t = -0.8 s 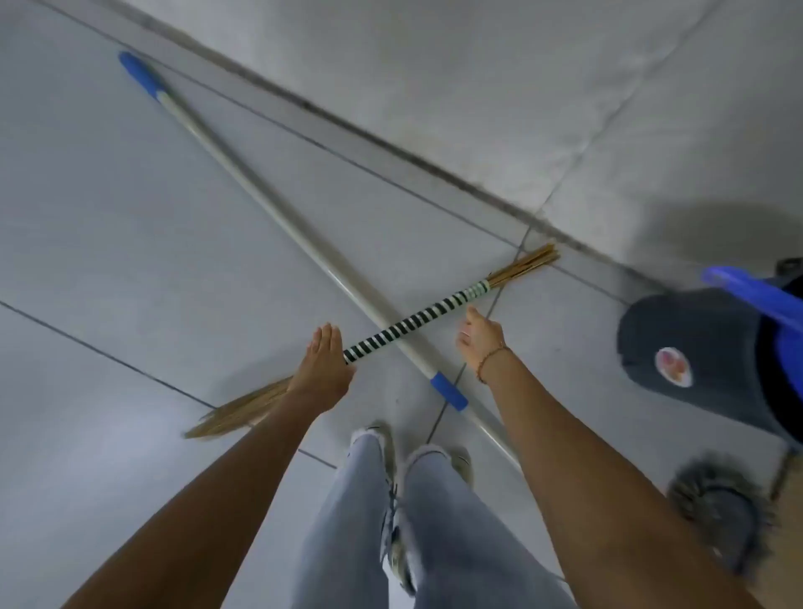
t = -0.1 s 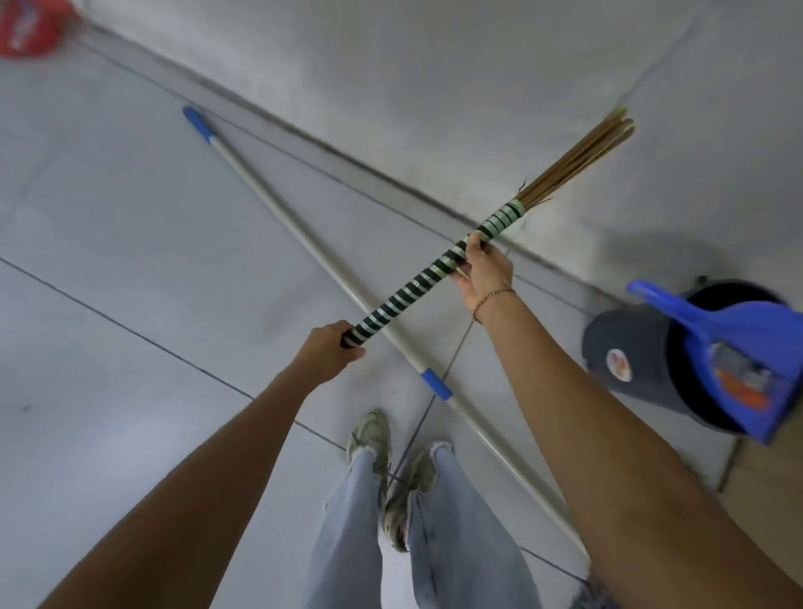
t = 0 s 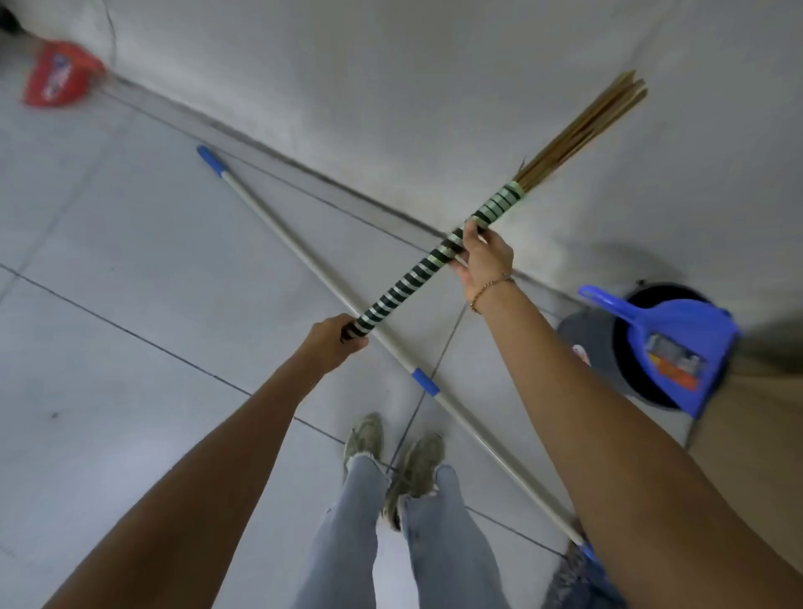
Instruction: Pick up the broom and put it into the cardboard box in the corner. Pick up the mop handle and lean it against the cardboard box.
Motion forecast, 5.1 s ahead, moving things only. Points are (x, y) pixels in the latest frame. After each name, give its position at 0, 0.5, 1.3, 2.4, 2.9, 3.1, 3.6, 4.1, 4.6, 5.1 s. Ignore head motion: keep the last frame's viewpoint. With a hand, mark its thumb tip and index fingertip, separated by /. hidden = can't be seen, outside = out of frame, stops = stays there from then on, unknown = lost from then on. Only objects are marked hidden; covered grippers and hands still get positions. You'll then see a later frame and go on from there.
stick broom with green and black striped grip: (394, 296) (613, 535) outside outside outside outside outside stops
left hand: (365, 339)/(359, 332) (528, 605)/(505, 567) outside outside outside outside outside outside outside outside
right hand: (460, 225)/(457, 227) outside unknown

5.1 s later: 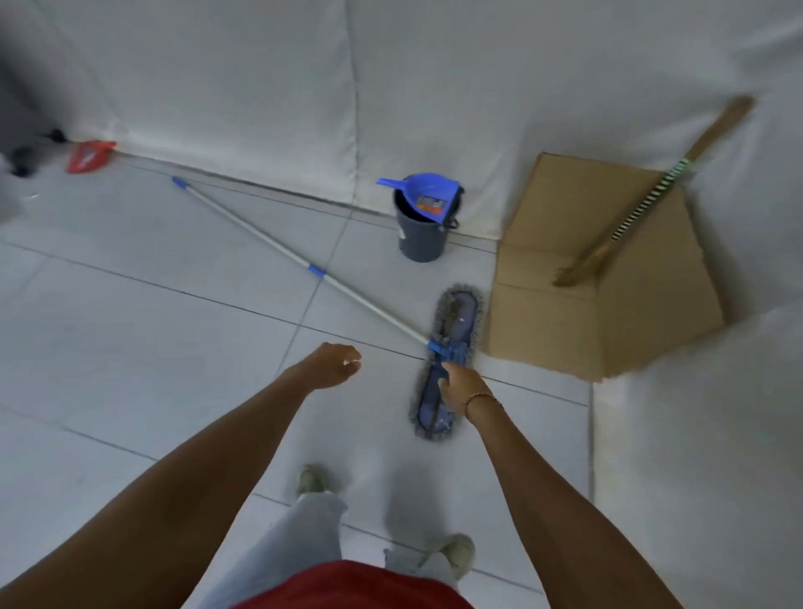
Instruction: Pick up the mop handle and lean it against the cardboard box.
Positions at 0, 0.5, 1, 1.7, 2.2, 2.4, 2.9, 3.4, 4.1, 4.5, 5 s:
blue flat mop with long white handle: (317, 271) (317, 271) (317, 271) (317, 274) (320, 182) (338, 133) (418, 105) (521, 124) (607, 104) (632, 121) (623, 128)
left hand: (354, 362)/(353, 362) (224, 273)/(225, 282) (232, 176)/(235, 188) (287, 245)/(290, 251) (293, 123)/(292, 121) (319, 51)/(317, 44) outside outside outside (695, 30)/(690, 30) (677, 50)/(673, 49)
right hand: (443, 378)/(444, 373) (316, 292)/(325, 293) (299, 212)/(304, 215) (334, 286)/(338, 287) (334, 216)/(337, 215) (344, 176)/(351, 175) (400, 158)/(410, 159) (488, 176)/(497, 180) (574, 148)/(579, 152) (602, 156)/(604, 162) (597, 161)/(598, 165)

